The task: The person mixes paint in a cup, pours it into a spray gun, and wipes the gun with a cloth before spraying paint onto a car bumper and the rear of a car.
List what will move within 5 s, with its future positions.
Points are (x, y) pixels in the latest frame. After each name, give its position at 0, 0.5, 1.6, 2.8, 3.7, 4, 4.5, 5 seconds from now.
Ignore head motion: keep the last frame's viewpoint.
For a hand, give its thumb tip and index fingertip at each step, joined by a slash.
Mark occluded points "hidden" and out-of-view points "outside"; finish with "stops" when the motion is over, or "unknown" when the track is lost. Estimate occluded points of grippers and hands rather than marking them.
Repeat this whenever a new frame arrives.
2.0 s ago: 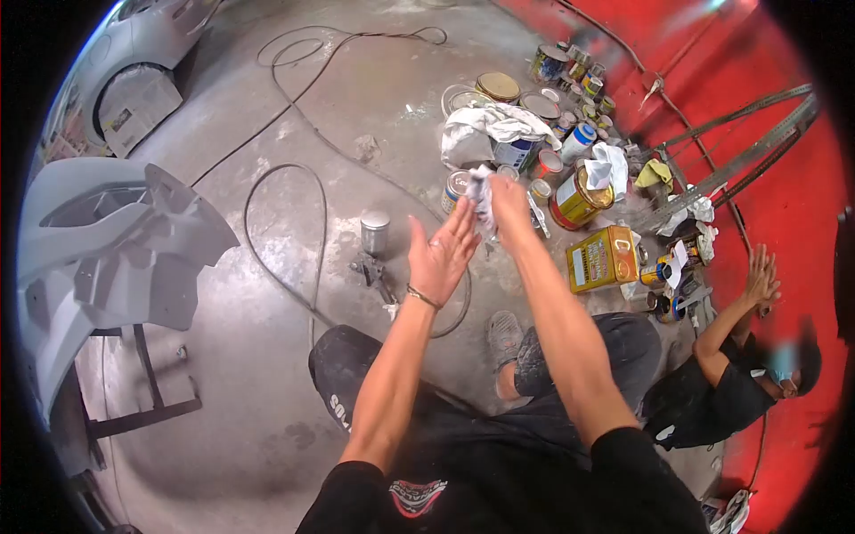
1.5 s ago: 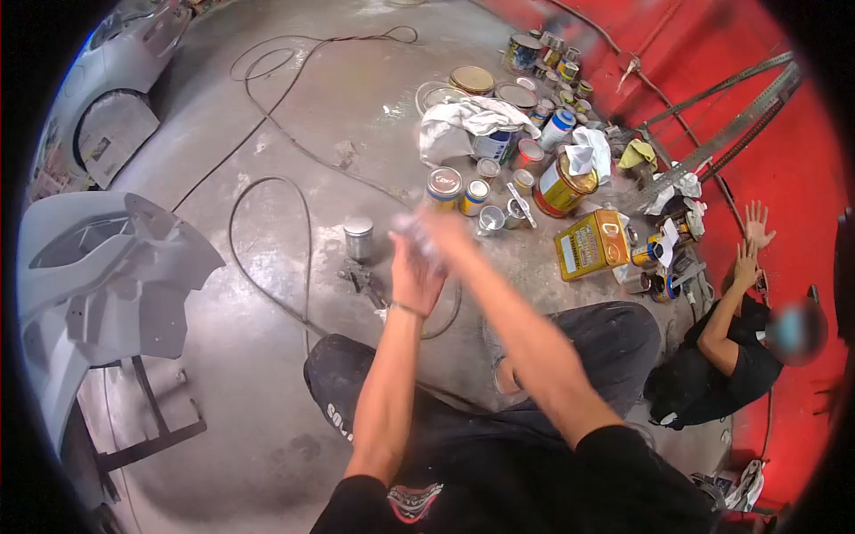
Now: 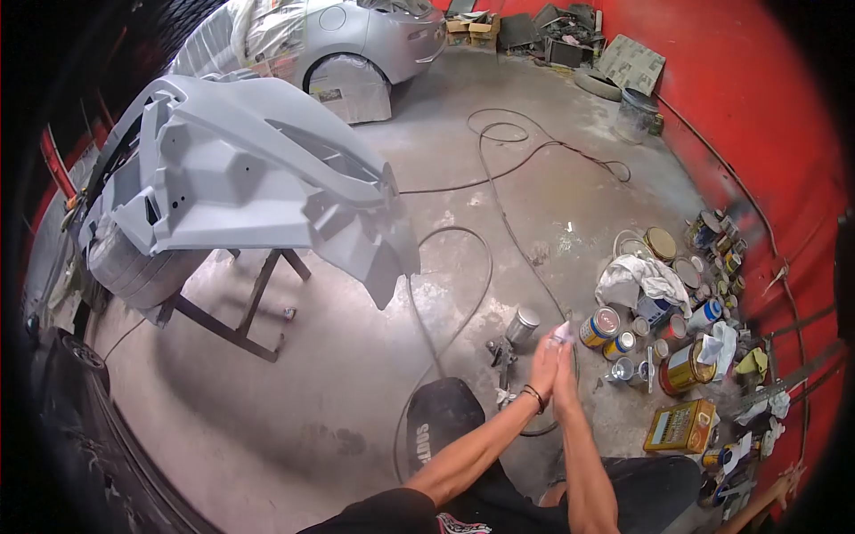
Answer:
small white wiping cloth: (562, 334) (568, 355) (600, 354) (705, 419) (705, 419) (705, 419) hidden hidden
spray gun with metal cup: (513, 342) (513, 342) (513, 342) (521, 329) outside outside outside outside
black air hose: (457, 228) (457, 228) (457, 228) (457, 228) (526, 268) (478, 208) (480, 159) (426, 110)
left hand: (554, 343)/(555, 327) (560, 363)/(566, 351) (596, 369)/(609, 367) (507, 351)/(500, 356) outside outside outside (469, 1)/(467, 8)
right hand: (568, 343)/(550, 341) (566, 357)/(563, 351) (600, 348)/(593, 353) (701, 448)/(705, 437) unknown

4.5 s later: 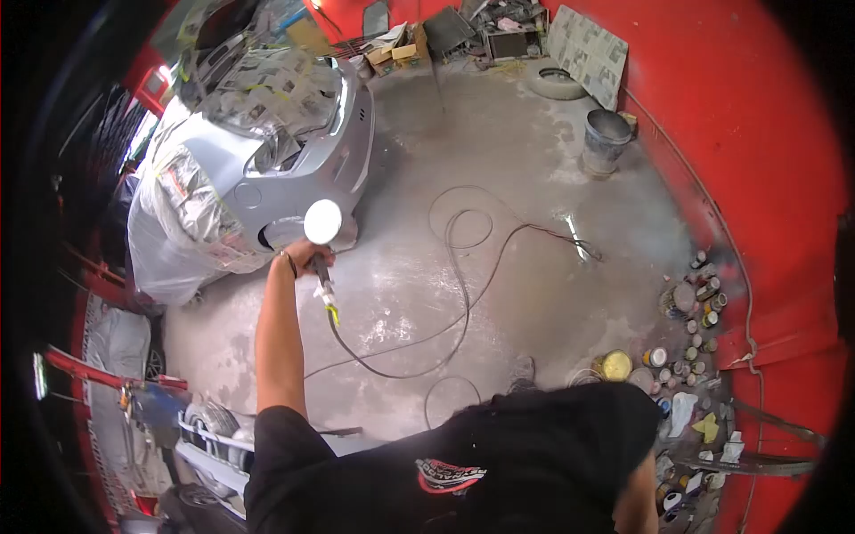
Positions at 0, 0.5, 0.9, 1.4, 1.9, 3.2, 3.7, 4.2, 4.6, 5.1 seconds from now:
spray gun with metal cup: (322, 236) (362, 218) (396, 142) (459, 84) (497, 73) (519, 105) stops
black air hose: (448, 358) (392, 350) (431, 191) (445, 163) (485, 135) (459, 117) (408, 194) stops
left hand: (329, 251)/(330, 252) (369, 218)/(373, 221) (396, 139)/(398, 143) (456, 80)/(454, 85) (491, 67)/(487, 73) (518, 100)/(515, 103) (525, 91)/(517, 97) (527, 97)/(525, 104) (535, 63)/(542, 69) (500, 58)/(504, 65)
right hand: (607, 466)/(587, 462) (511, 174)/(491, 190) (535, 134)/(534, 142) (558, 104)/(560, 109) (551, 62)/(552, 66) (560, 63)/(559, 64) (540, 45)/(538, 48) (520, 15)/(518, 17) outside (509, 43)/(510, 48)

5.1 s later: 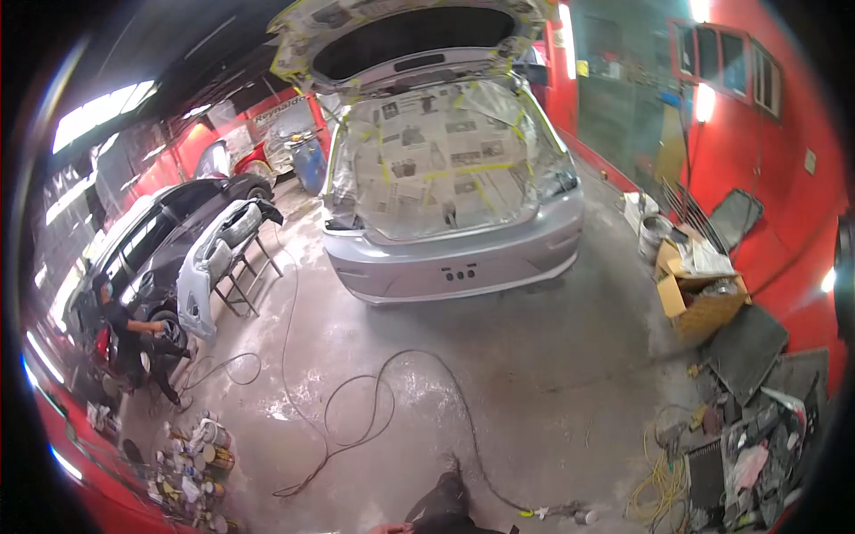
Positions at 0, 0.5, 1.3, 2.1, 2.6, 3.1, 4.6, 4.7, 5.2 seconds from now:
silver car tailgate with masked window: (414, 33) (414, 33) (414, 33) (394, 26) (395, 27) (395, 24) (419, 147) (418, 148) (404, 151)
left hand: (415, 480)/(413, 482) (384, 273)/(384, 269) (360, 66)/(359, 51) (353, 40)/(345, 29) (365, 35)/(354, 25) (340, 37)/(329, 31) (398, 218)/(406, 210) (396, 221)/(403, 213) (378, 226)/(381, 215)
right hand: (541, 515)/(543, 515) (486, 333)/(497, 339) (443, 59)/(446, 43) (425, 16)/(427, 5) (422, 16)/(427, 11) (419, 15)/(424, 11) (418, 83)/(433, 77) (416, 87)/(431, 78) (449, 85)/(449, 79)

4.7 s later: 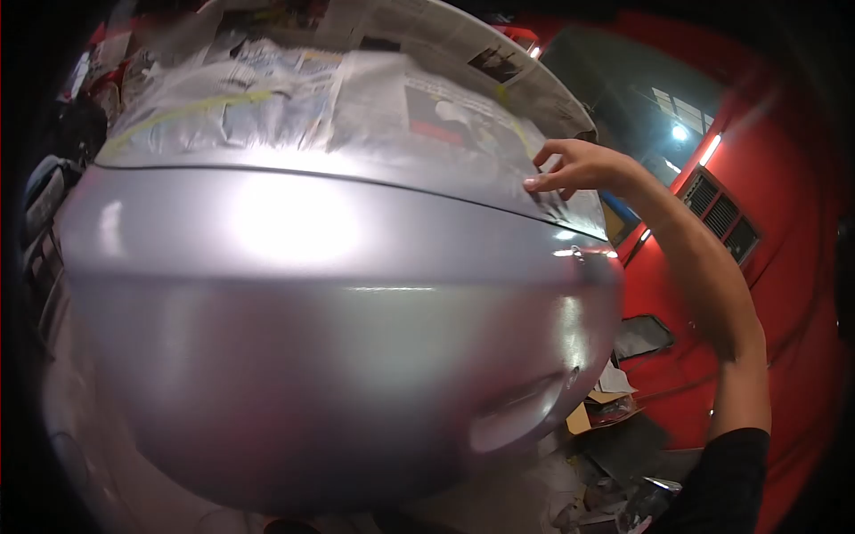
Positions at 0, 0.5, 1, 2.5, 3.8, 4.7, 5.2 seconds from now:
silver car tailgate with masked window: (361, 234) (315, 219) (298, 220) (324, 234) (330, 231) (329, 239) (365, 279)
left hand: (316, 409)/(331, 397) (295, 437)/(303, 423) (272, 484)/(283, 491) (277, 449)/(310, 427) (278, 446)/(308, 424) (275, 446)/(307, 420) (273, 469)/(311, 444)
right hand: (530, 186)/(545, 168) (536, 183)/(534, 164) (522, 185)/(527, 168) (512, 185)/(521, 158) outside/(532, 526) outside/(551, 528) outside

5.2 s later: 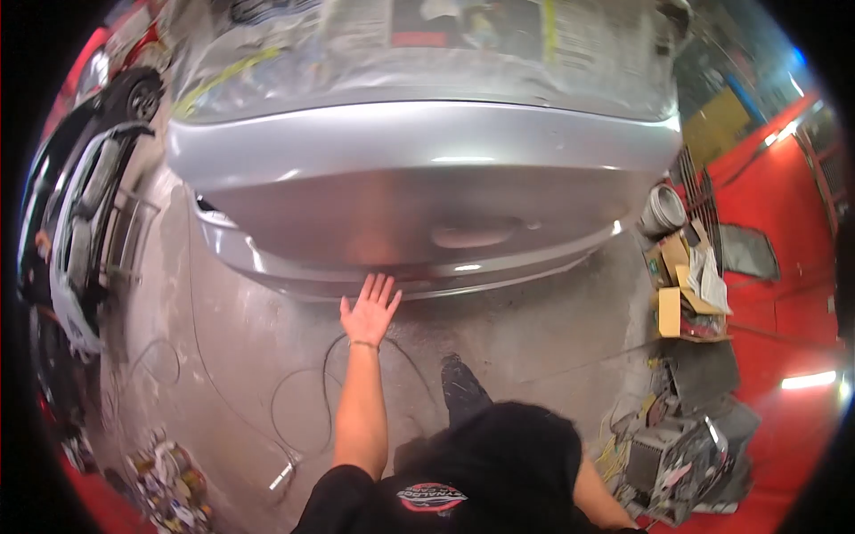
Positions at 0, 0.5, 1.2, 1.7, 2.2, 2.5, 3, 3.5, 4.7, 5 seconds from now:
black air hose: (329, 354) (329, 354) (329, 354) (329, 354) (329, 354) (329, 354) (329, 354) (329, 354) (329, 354) (453, 398)
left hand: (343, 297)/(375, 276) (353, 501)/(364, 505) outside/(381, 533) (658, 457)/(662, 429) unknown
right hand: (556, 464)/(561, 460) (579, 519)/(582, 507) outside (752, 512)/(755, 501) unknown

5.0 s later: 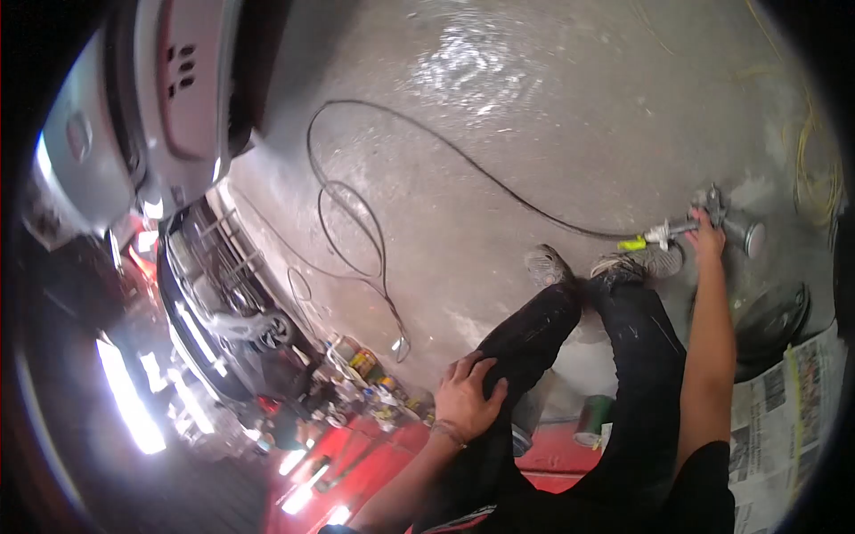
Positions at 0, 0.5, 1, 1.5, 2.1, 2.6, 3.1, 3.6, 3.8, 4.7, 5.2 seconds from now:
spray gun with metal cup: (721, 224) outside hidden hidden hidden hidden hidden hidden hidden hidden hidden
black air hose: (347, 101) (153, 239) (95, 444) (82, 341) hidden hidden hidden hidden (52, 349) hidden hidden
left hand: (502, 383)/(492, 361) (485, 525)/(462, 471) unknown
right hand: (699, 207)/(695, 209) (562, 487)/(611, 439) unknown

